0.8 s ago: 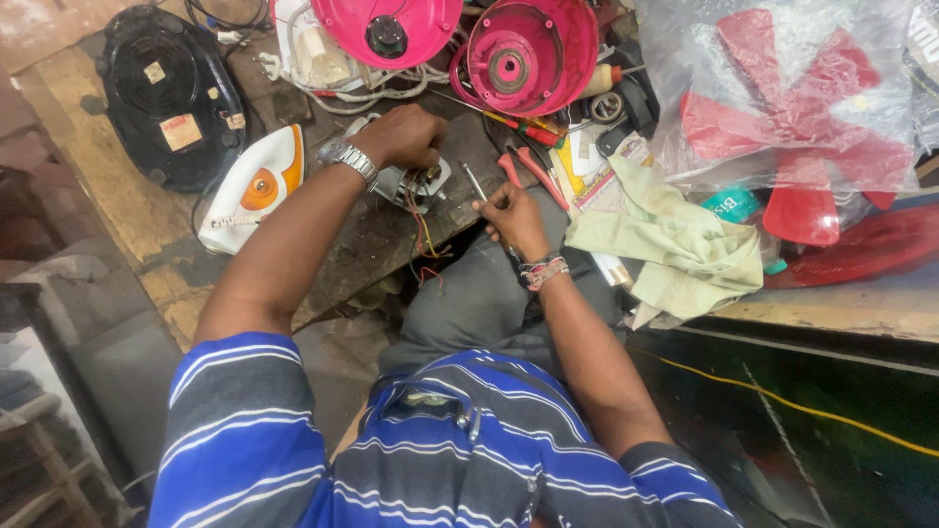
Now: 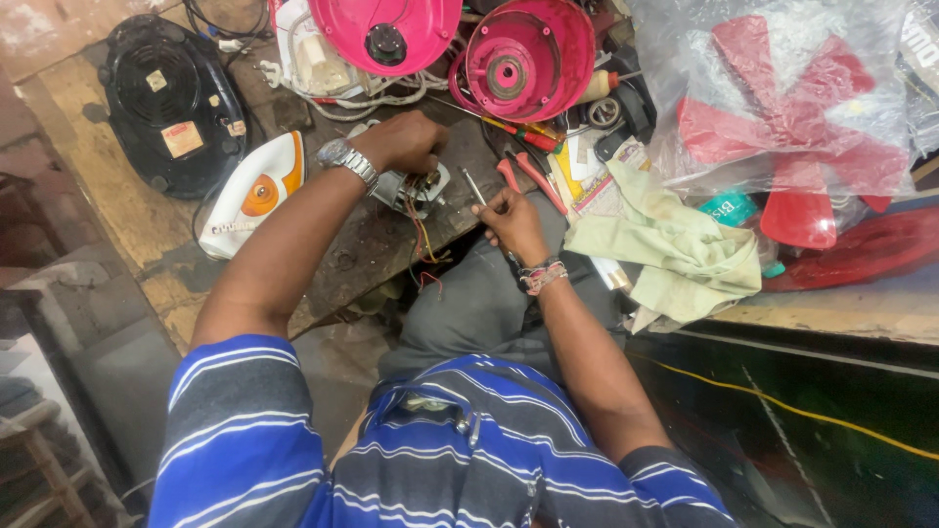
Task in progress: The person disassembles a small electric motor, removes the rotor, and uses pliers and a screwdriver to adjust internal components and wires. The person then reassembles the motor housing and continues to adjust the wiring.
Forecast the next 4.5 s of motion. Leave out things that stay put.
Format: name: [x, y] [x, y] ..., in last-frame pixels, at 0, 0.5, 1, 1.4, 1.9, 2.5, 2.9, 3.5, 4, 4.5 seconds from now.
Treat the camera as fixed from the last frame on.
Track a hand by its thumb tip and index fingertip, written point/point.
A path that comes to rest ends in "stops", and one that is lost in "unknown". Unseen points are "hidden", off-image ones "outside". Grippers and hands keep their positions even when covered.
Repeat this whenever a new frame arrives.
small silver electric motor with wires: [408, 182] [406, 183] [392, 175] [392, 175] [404, 180] [402, 193] [393, 188] [412, 136] [391, 174] [389, 170]
long screwdriver with dark handle: [487, 210] [486, 210] [485, 219] [483, 215] [486, 213] [486, 210] [482, 207] [487, 203] [473, 166] [452, 157]
left hand: [430, 163]/[430, 154] [429, 162]/[428, 151] [337, 194]/[330, 181] [286, 272]/[284, 276] [414, 163]/[384, 151] [422, 194]/[396, 170] [406, 181]/[379, 128] [422, 159]/[357, 107] [400, 224]/[350, 148] [422, 209]/[366, 143]
right hand: [474, 208]/[490, 213] [475, 206]/[490, 212] [473, 215]/[488, 220] [470, 211]/[487, 215] [474, 209]/[490, 215] [475, 206]/[490, 212] [474, 206]/[489, 213] [477, 199]/[491, 208] [464, 167]/[479, 168] [477, 214]/[479, 183]

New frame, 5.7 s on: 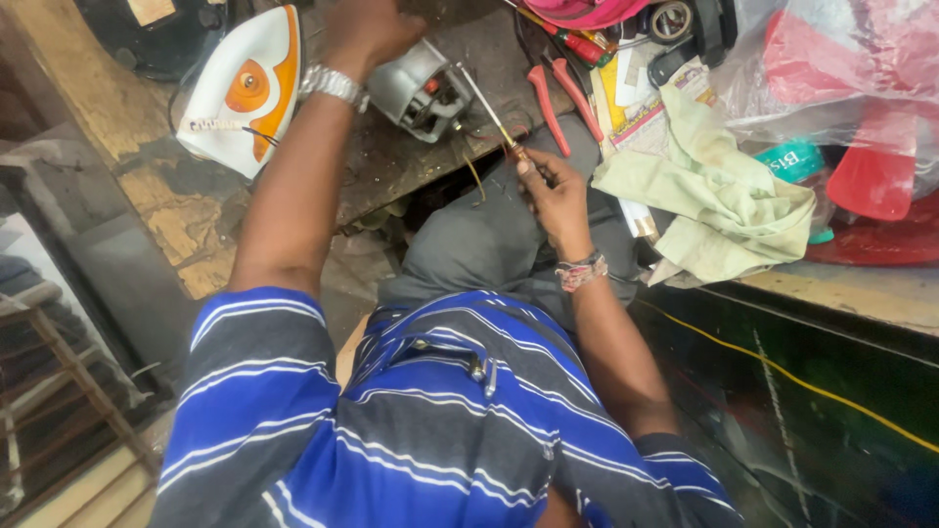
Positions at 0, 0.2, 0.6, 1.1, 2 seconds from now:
left hand: [420, 25]/[394, 8] [397, 32]/[387, 26] [408, 34]/[389, 27] stops
right hand: [520, 164]/[516, 154] [516, 173]/[512, 161] [510, 167]/[508, 155] [512, 166]/[510, 152] [508, 157]/[518, 132]

